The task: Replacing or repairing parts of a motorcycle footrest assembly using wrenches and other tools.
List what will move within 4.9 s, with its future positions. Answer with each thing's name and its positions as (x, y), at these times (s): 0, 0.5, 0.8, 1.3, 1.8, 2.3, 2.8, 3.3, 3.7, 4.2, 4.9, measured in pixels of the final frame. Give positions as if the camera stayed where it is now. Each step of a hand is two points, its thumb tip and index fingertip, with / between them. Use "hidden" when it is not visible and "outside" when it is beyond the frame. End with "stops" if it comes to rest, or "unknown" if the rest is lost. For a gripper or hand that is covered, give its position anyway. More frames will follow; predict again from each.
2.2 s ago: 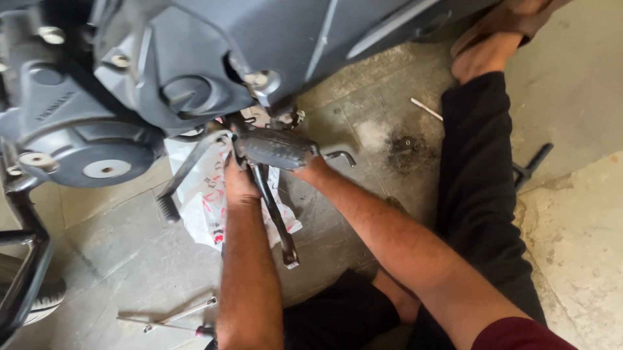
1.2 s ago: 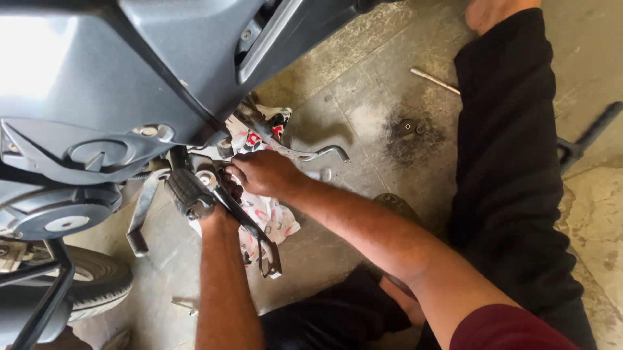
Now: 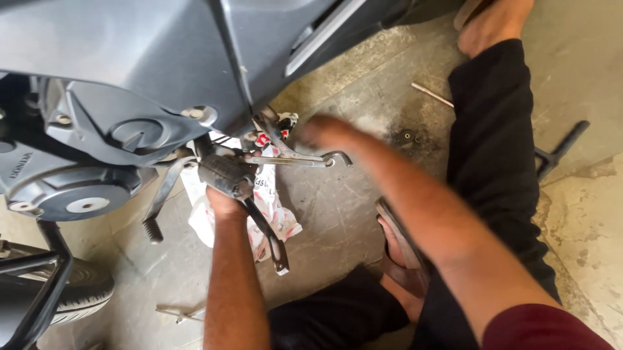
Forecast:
long silver double-ended ring wrench: (283, 161) (280, 163) (287, 159) (292, 161) (278, 187) (285, 183) (274, 196) (274, 211) (278, 163) (274, 154) (271, 159)
left hand: (217, 163)/(228, 154) (216, 161)/(229, 153) (217, 160)/(234, 151) (230, 154)/(240, 148) (232, 159)/(232, 150) (234, 162)/(238, 151) (223, 166)/(224, 154) (215, 168)/(219, 155) (223, 166)/(222, 156) (217, 165)/(215, 157) (208, 167)/(213, 160)
right hand: (300, 135)/(301, 146) (303, 129)/(304, 144) (364, 61)/(355, 75) (287, 142)/(285, 153) (275, 187)/(275, 197) (278, 179)/(279, 191) (272, 194)/(275, 210) (266, 216)/(256, 209) (285, 163)/(291, 168) (269, 161)/(297, 166) (269, 162)/(284, 165)

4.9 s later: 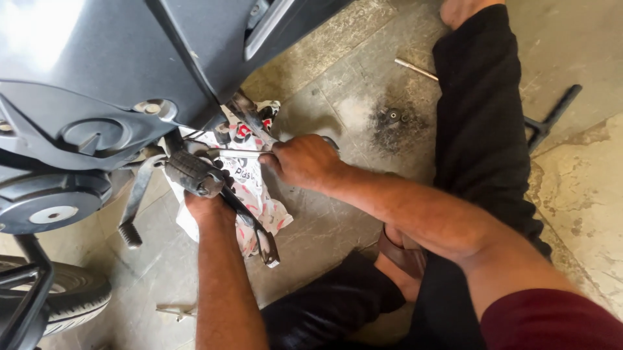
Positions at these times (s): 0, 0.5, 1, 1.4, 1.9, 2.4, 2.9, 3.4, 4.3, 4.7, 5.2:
long silver double-ended ring wrench: (265, 154) (254, 114) (253, 178) (248, 189) (252, 184) (266, 146) (274, 150) (258, 125) (268, 123) (261, 168) (266, 194)
left hand: (200, 166)/(205, 158) (197, 169)/(200, 163) (198, 167)/(200, 161) (208, 163)/(207, 156) (211, 163)/(215, 155) (208, 157)/(209, 145) (210, 155)/(214, 145) (213, 162)/(217, 150) (213, 158)/(214, 150) (216, 157)/(218, 148) (218, 160)/(223, 147)
right hand: (262, 158)/(280, 159) (244, 138)/(266, 118) (237, 172)/(240, 174) (241, 175)/(244, 174) (249, 174)/(252, 176) (253, 149)/(255, 149) (265, 147)/(271, 147) (248, 141)/(276, 134) (241, 139)/(258, 131) (246, 161)/(246, 166) (259, 178)/(260, 172)

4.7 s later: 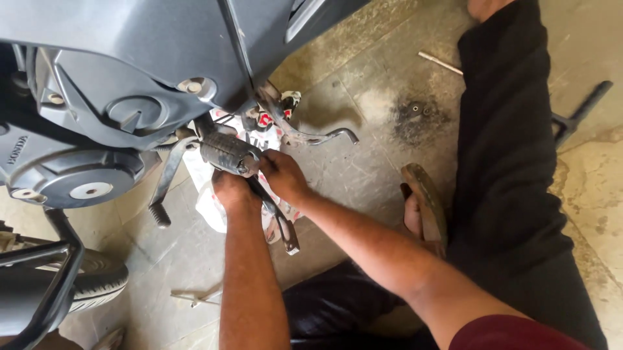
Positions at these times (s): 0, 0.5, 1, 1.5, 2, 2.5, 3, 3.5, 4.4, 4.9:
long silver double-ended ring wrench: (272, 167) (277, 192) (299, 143) (281, 98) (276, 118) (265, 167) (268, 185) (301, 145) (364, 192) (359, 186)
left hand: (229, 156)/(230, 147) (230, 159)/(234, 147) (231, 161)/(228, 144) (226, 168)/(228, 156) (220, 168)/(221, 159) (223, 166)/(223, 156) (230, 164)/(231, 152) (233, 156)/(236, 145) (248, 130)/(252, 117) (253, 129)/(259, 114)
right hand: (258, 160)/(257, 165) (270, 176)/(271, 170) (273, 139)/(278, 141) (259, 133)/(268, 116) (248, 142)/(252, 127) (250, 164)/(253, 163) (261, 173)/(261, 168) (325, 158)/(332, 160) (347, 180)/(348, 154) (355, 188)/(352, 165)

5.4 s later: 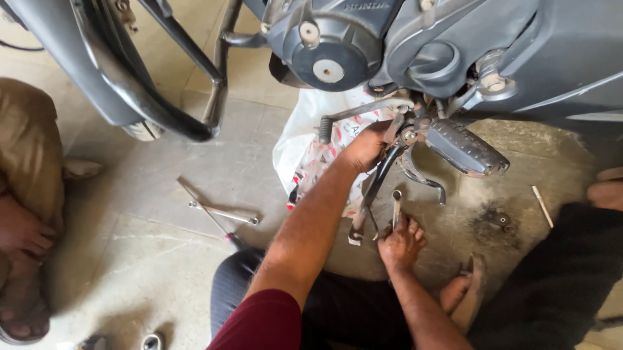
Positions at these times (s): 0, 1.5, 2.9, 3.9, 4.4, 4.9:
long silver double-ended ring wrench: (396, 228) (444, 189) (426, 180) hidden hidden hidden
left hand: (399, 131)/(409, 127) (340, 188)/(338, 181) (340, 186)/(338, 181) (337, 185)/(335, 180) (339, 184)/(336, 180) (342, 180)/(342, 174)
right hand: (388, 228)/(400, 212) (430, 148)/(431, 164) (428, 141)/(431, 136) (423, 141)/(422, 138) (424, 154)/(422, 155) (420, 153)/(418, 165)

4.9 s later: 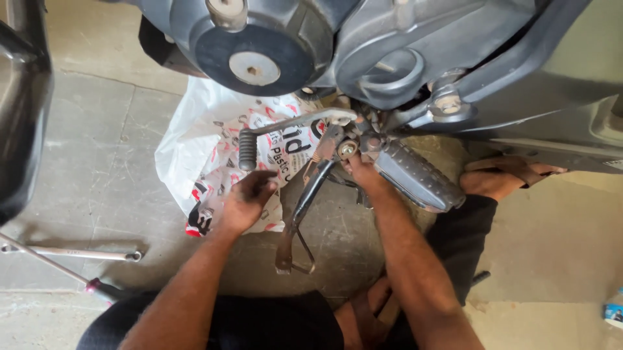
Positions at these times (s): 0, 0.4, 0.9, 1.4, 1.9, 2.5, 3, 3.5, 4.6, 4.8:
long silver double-ended ring wrench: hidden (362, 160) (363, 167) (365, 168) (336, 185) (335, 199) (355, 184) (380, 178) (321, 190) (323, 207)
left hand: (274, 184)/(271, 175) (324, 141)/(330, 136) (315, 135)/(315, 130) (315, 139)/(318, 132) (308, 141)/(311, 130) (302, 137)/(306, 128) (301, 137)/(305, 126) (298, 139)/(305, 125) (299, 138)/(303, 126) (305, 137)/(307, 128)
right hand: (346, 146)/(343, 158) (342, 135)/(340, 142) (351, 138)/(359, 127) (344, 142)/(353, 131) (331, 150)/(321, 152) (335, 156)/(331, 149) (347, 161)/(345, 154) (349, 141)/(353, 130) (324, 157)/(313, 158) (328, 169)/(320, 175)

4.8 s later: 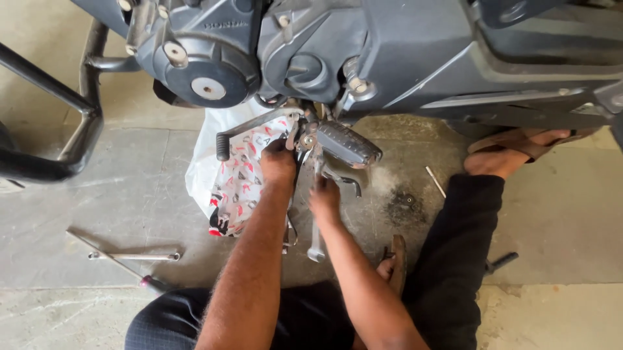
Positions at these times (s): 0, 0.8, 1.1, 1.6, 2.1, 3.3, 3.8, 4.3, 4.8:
long silver double-ended ring wrench: (317, 207) (331, 237) (331, 237) (331, 237) (331, 237) (322, 235) (345, 267) outside outside
left hand: (286, 147)/(288, 140) (286, 149)/(289, 145) (287, 150)/(291, 145) (293, 149)/(292, 144) (283, 185)/(280, 181) (248, 253)/(244, 247) (248, 247)/(246, 241) (238, 256)/(240, 257) (232, 306)/(238, 292)
right hand: (318, 174)/(313, 181) (309, 123)/(311, 134) (312, 126)/(311, 134) (315, 128)/(314, 141) (359, 225)/(353, 233) (315, 270)/(330, 250) (362, 291)/(346, 285) outside outside

